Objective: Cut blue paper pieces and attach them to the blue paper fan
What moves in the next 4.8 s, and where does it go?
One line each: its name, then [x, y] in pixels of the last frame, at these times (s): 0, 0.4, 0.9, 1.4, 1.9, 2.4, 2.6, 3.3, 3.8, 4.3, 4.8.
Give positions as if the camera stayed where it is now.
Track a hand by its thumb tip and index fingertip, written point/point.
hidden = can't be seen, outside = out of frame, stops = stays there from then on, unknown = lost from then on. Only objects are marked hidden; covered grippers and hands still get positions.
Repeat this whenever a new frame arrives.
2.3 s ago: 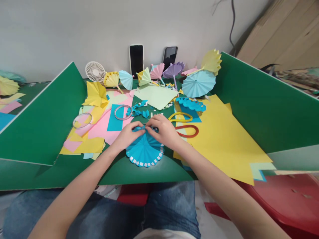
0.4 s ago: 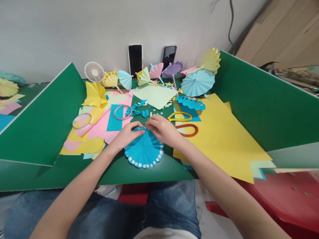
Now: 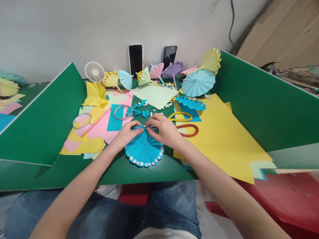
right hand: [148, 128]/[146, 129] [147, 127]/[146, 130] [148, 126]/[146, 129] [149, 126]/[148, 128] [150, 124]/[151, 126] [148, 125]/[149, 127] [151, 120]/[153, 123] [149, 121]/[147, 123] [148, 125]/[147, 125] [148, 126]/[146, 125] [150, 125]/[150, 122]

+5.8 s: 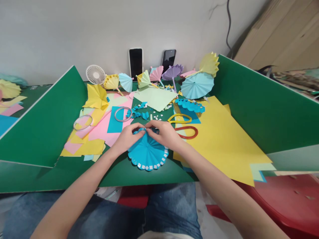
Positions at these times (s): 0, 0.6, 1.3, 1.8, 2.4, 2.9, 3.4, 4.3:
right hand: [148, 129]/[145, 131] [151, 127]/[147, 128] [157, 123]/[153, 123] [147, 128]/[146, 129] [147, 129]/[145, 129] [146, 129]/[144, 130] [148, 128]/[144, 128] [145, 129]/[144, 131]

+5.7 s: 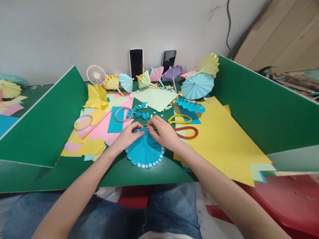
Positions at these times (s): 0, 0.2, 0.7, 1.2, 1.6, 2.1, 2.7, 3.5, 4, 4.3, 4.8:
right hand: [150, 126]/[148, 128] [154, 122]/[153, 125] [157, 123]/[154, 125] [148, 128]/[145, 129] [146, 130]/[145, 132] [146, 130]/[145, 132] [149, 127]/[147, 130] [153, 124]/[151, 124] [145, 131]/[144, 130] stops

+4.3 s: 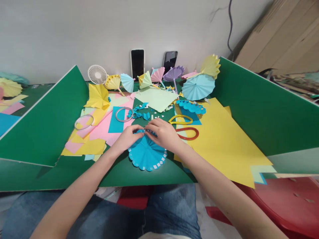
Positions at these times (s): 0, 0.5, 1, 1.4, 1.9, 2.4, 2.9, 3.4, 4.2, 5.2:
right hand: [146, 131]/[145, 131] [145, 131]/[145, 132] [146, 130]/[145, 132] [148, 129]/[145, 130] [156, 122]/[156, 127] [148, 130]/[145, 129] [146, 129]/[145, 131] [147, 128]/[144, 130] [155, 122]/[155, 126] [146, 131]/[144, 130]

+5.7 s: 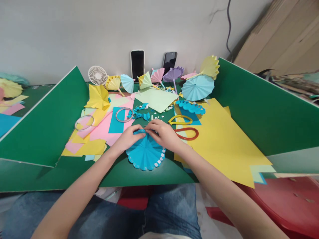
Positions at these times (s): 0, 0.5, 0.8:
right hand: [147, 131]/[144, 132] [149, 128]/[147, 130] [154, 124]/[154, 126]

